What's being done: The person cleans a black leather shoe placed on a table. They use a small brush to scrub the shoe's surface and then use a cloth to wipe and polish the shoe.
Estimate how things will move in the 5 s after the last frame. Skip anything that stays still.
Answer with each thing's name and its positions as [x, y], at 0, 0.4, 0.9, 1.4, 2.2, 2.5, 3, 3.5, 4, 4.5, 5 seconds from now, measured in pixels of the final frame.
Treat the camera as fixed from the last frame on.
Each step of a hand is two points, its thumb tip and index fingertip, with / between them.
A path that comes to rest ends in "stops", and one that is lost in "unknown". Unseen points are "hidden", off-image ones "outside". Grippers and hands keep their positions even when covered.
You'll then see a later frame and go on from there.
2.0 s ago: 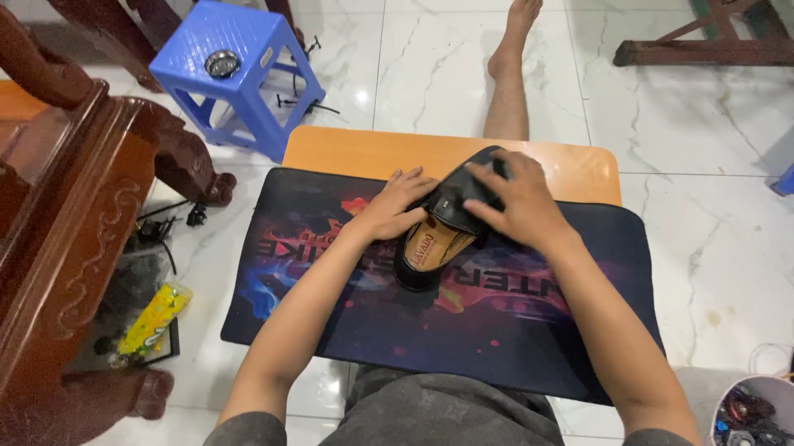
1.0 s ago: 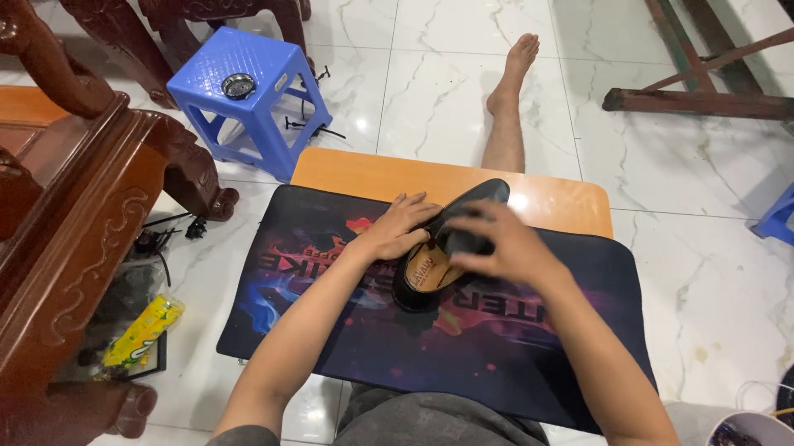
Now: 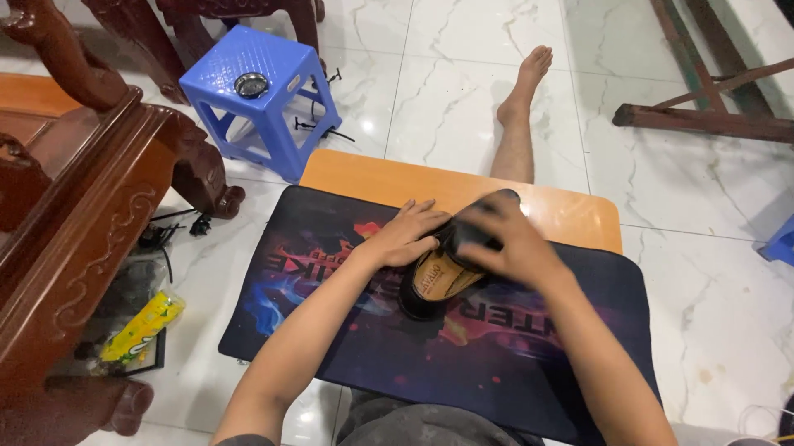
small black oval shoe brush: [471, 235] [496, 221] [469, 237] [487, 220] [468, 244] [461, 251] [487, 212] [454, 244] [463, 236] [463, 237] [483, 219]
right hand: [461, 253]/[459, 216] [478, 235]/[501, 191] [453, 260]/[461, 220] [464, 235]/[493, 204] [454, 271]/[470, 231] [449, 284]/[458, 238] [463, 227]/[492, 196] [446, 269]/[448, 228] [455, 261]/[453, 211] [446, 260]/[446, 213] [460, 248]/[479, 195]

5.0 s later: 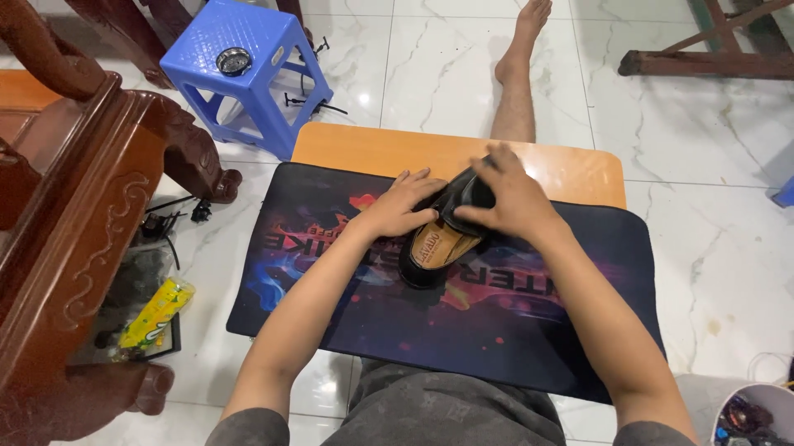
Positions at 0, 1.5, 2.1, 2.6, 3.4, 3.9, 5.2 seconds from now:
small black oval shoe brush: [481, 188] [454, 221] [457, 211] [459, 212] [468, 206] [465, 204] [454, 224]
left hand: [438, 213]/[444, 186] [439, 214]/[446, 185] [438, 214]/[445, 183] [440, 213]/[444, 184] [412, 264]/[441, 195] [405, 272]/[439, 196] [406, 273]/[437, 198]
right hand: [458, 219]/[476, 163] [441, 254]/[439, 203] [437, 228]/[446, 184] [443, 239]/[447, 184] [441, 233]/[463, 186] [447, 227]/[477, 175] [440, 252]/[457, 202]

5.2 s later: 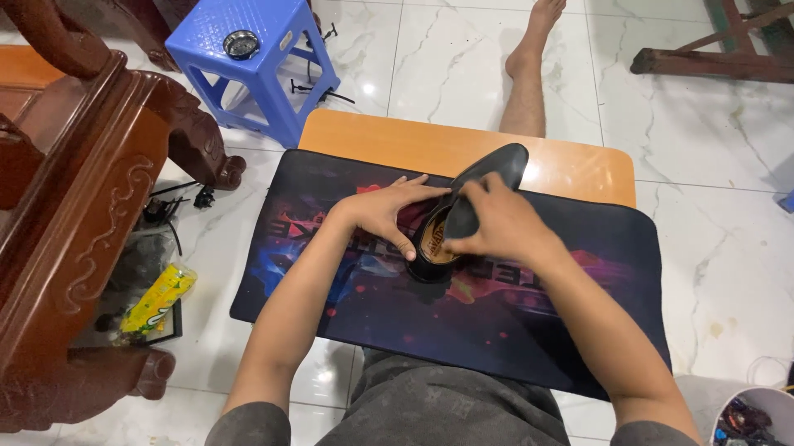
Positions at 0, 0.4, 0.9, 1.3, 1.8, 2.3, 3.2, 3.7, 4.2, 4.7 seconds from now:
small black oval shoe brush: [464, 218] [467, 209] [475, 197] [470, 208] [486, 191] [558, 155] [527, 169] [494, 180] [493, 166] [515, 175]
left hand: [414, 266]/[448, 191] [414, 266]/[446, 191] [413, 267]/[447, 193] [415, 268]/[448, 193] [414, 269]/[449, 195] [439, 225]/[452, 179] stops
right hand: [449, 246]/[467, 195] [452, 236]/[478, 191] [462, 215]/[492, 181] [456, 234]/[483, 200] [473, 213]/[497, 168] [578, 166]/[564, 125] [520, 193]/[513, 153] [491, 192]/[481, 171] [491, 183]/[491, 145] [503, 194]/[515, 150]

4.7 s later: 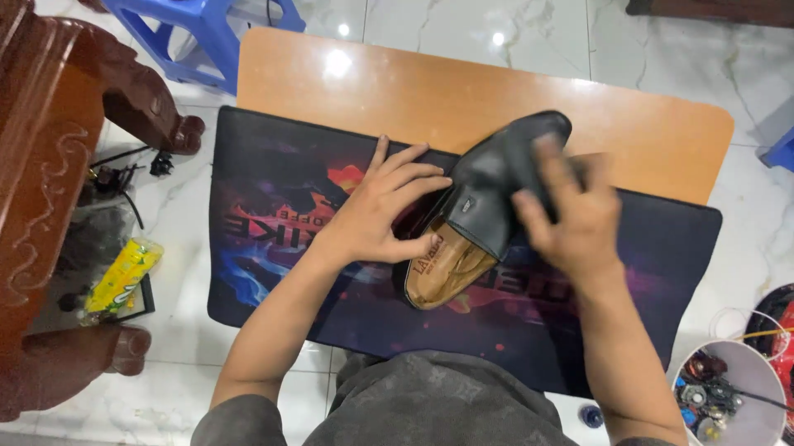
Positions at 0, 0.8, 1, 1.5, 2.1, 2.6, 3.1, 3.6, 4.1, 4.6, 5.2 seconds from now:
black leather shoe: [478, 209] [469, 200] [471, 198] [466, 190] [463, 199] [473, 203] [462, 189] stops
small black oval shoe brush: [536, 173] [509, 156] [510, 158] [514, 154] [503, 171] [508, 169] [528, 146] [526, 145] [517, 145] [486, 168] [493, 172]
left hand: [437, 237]/[449, 185] [443, 231]/[456, 184] [444, 235]/[455, 186] [439, 220]/[447, 175] [441, 218]/[442, 190] [448, 232]/[450, 201] [444, 191]/[447, 174] [440, 191]/[445, 177] stops
right hand: [518, 193]/[539, 144] [514, 188]/[520, 145] [514, 191]/[521, 144] [512, 180]/[518, 141] [512, 197]/[502, 157] [517, 191]/[507, 153] [531, 170]/[532, 134] [523, 174]/[530, 135] [513, 171]/[523, 134] [488, 200]/[485, 161] [499, 200]/[493, 163]

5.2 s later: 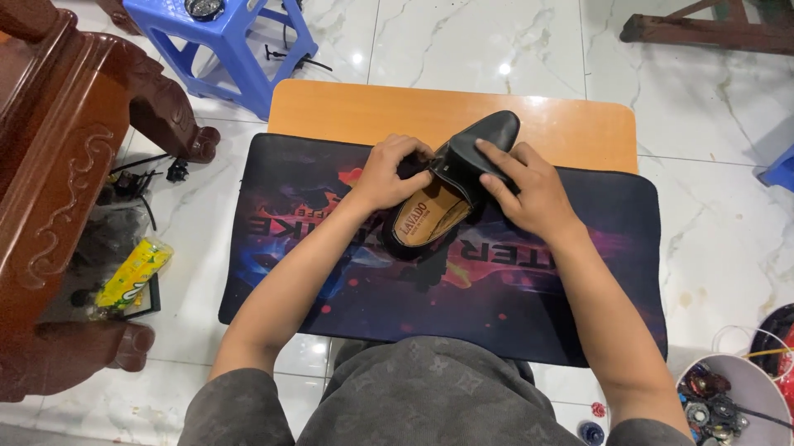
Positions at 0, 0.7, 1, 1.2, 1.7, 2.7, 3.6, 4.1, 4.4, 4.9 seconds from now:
black leather shoe: [449, 186] [450, 185] [452, 194] [453, 187] [453, 187] [435, 177] [462, 183] [465, 196] stops
small black oval shoe brush: [480, 162] [489, 147] [485, 155] [518, 138] [515, 202] [499, 240] [524, 250] [522, 269] [522, 269] [516, 270]
small wooden lap table: [452, 149] [452, 149] [452, 149] [452, 149] [446, 143] [432, 137] [451, 145] [462, 154] stops
dark printed desk mat: [445, 245] [445, 245] [445, 245] [445, 245] [442, 242] [430, 233] [443, 245] [448, 252] [443, 248] [443, 248]
left hand: [428, 174]/[433, 156] [429, 173]/[433, 155] [435, 185]/[443, 160] [419, 152]/[418, 126] [269, 107]/[272, 130] [282, 120]/[267, 143] [308, 115]/[290, 134] [319, 116]/[300, 135] [319, 105]/[289, 90] [430, 196]/[452, 160]
right hand: [482, 176]/[477, 145] [489, 162]/[488, 132] [486, 169]/[485, 139] [518, 151]/[519, 118] [629, 141]/[639, 159] [587, 139]/[599, 165] [612, 153]/[622, 184] [626, 173]/[631, 208] [639, 165]/[669, 172] [507, 285]/[508, 234]

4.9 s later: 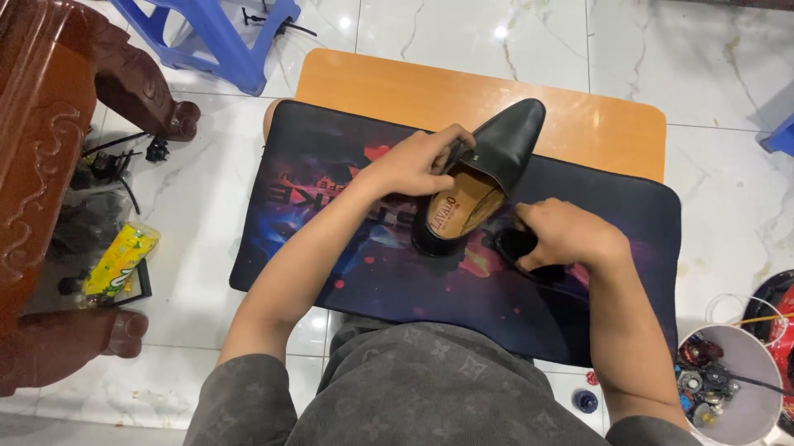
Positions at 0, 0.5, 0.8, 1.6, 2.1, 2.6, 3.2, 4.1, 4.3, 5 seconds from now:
black leather shoe: [479, 177] [444, 168] [448, 173] [458, 183] [446, 194] [442, 200] [452, 194] [450, 199] [450, 198] [471, 184]
small black oval shoe brush: [526, 253] [496, 203] [535, 155] [508, 145] [520, 152] [514, 161] [533, 146] [476, 183] [479, 180] [422, 245]
left hand: [445, 181]/[468, 142] [419, 161]/[445, 119] [432, 171]/[455, 134] [450, 178]/[469, 139] [446, 163]/[478, 151] [448, 173]/[474, 169] [476, 189]/[490, 178] [467, 183]/[481, 165] [464, 167]/[479, 150] [467, 174]/[491, 158]
right hand: [524, 271]/[524, 219] [495, 229]/[497, 180] [518, 177]/[545, 139] [492, 155]/[498, 123] [506, 169]/[515, 123] [480, 188]/[493, 133] [524, 152]/[516, 119] [448, 210]/[453, 160] [452, 205]/[454, 157] [398, 273]/[386, 240]

